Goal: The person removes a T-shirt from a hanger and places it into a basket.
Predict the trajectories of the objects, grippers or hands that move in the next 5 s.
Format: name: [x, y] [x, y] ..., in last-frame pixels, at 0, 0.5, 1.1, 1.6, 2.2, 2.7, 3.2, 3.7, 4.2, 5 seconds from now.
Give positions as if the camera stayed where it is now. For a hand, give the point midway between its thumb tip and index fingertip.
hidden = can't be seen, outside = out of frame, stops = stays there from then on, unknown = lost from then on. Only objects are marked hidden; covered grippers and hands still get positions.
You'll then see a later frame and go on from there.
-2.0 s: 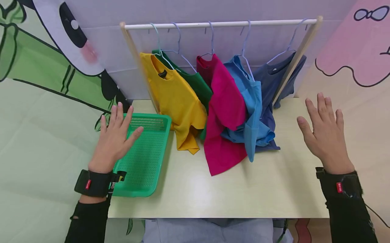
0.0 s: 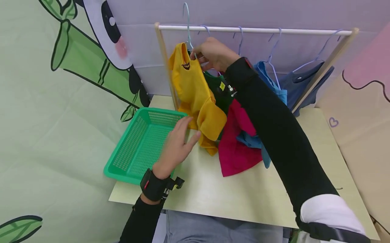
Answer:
yellow T-shirt: [196, 98] [203, 112] [213, 146] [211, 143] [207, 126] [212, 140] [200, 161] [198, 152] [196, 155] [195, 155]
mint green hanger: [190, 47] [195, 58] [200, 71] [212, 86] [223, 94] [233, 115] [251, 123] [251, 125] [237, 112] [191, 66]
left hand: [192, 124] [191, 83] [202, 105] [213, 147] [217, 160] [204, 141] [209, 136] [206, 162] [205, 160] [204, 158]
right hand: [186, 56] [187, 67] [190, 66] [201, 63] [212, 65] [219, 81] [238, 86] [237, 90] [226, 87] [182, 45]

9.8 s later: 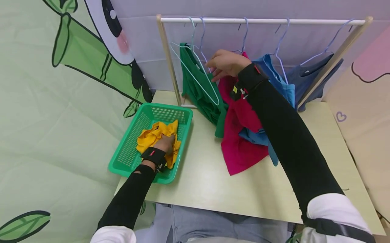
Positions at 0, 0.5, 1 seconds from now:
lavender-blue hanger: [202, 55] [198, 55] [210, 46]
right hand: [201, 67] [192, 67] [200, 54]

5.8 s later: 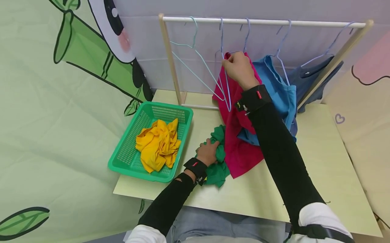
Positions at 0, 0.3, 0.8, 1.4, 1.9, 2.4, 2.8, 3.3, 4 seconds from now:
green T-shirt: [215, 157] [217, 160] [180, 114] [166, 134] stops
magenta T-shirt: [236, 122] [236, 122] [236, 122] [236, 122] [236, 122] [236, 122] [236, 122] [245, 109] [256, 108]
lavender-blue hanger: [245, 47] [245, 47] [245, 47] [245, 47] [245, 47] [245, 47] [247, 51] [253, 46] [254, 50]
left hand: [213, 152] [212, 150] [170, 108] [161, 138] stops
right hand: [221, 67] [226, 71] [251, 81] [254, 89] [288, 71] unknown

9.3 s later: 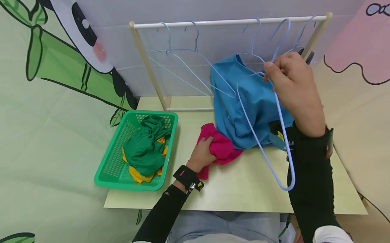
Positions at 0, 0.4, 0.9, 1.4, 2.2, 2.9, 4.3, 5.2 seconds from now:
magenta T-shirt: [218, 147] [178, 134] [160, 133] [154, 137] [152, 139] [154, 144] [142, 152] [142, 152]
light blue T-shirt: [251, 105] [251, 105] [251, 105] [251, 105] [251, 105] [251, 105] [235, 131] [242, 136]
lavender-blue hanger: [269, 111] [266, 105] [295, 24] [243, 31] [234, 55] [228, 62] stops
lavender-blue hanger: [254, 55] [254, 55] [254, 55] [254, 55] [254, 55] [258, 44] [231, 56] [291, 95]
left hand: [209, 147] [168, 132] [151, 132] [163, 148] [158, 152] [155, 140] [206, 101] [244, 161]
right hand: [261, 74] [259, 73] [243, 24] [218, 27] [225, 40] [250, 48] [227, 60] [255, 67]

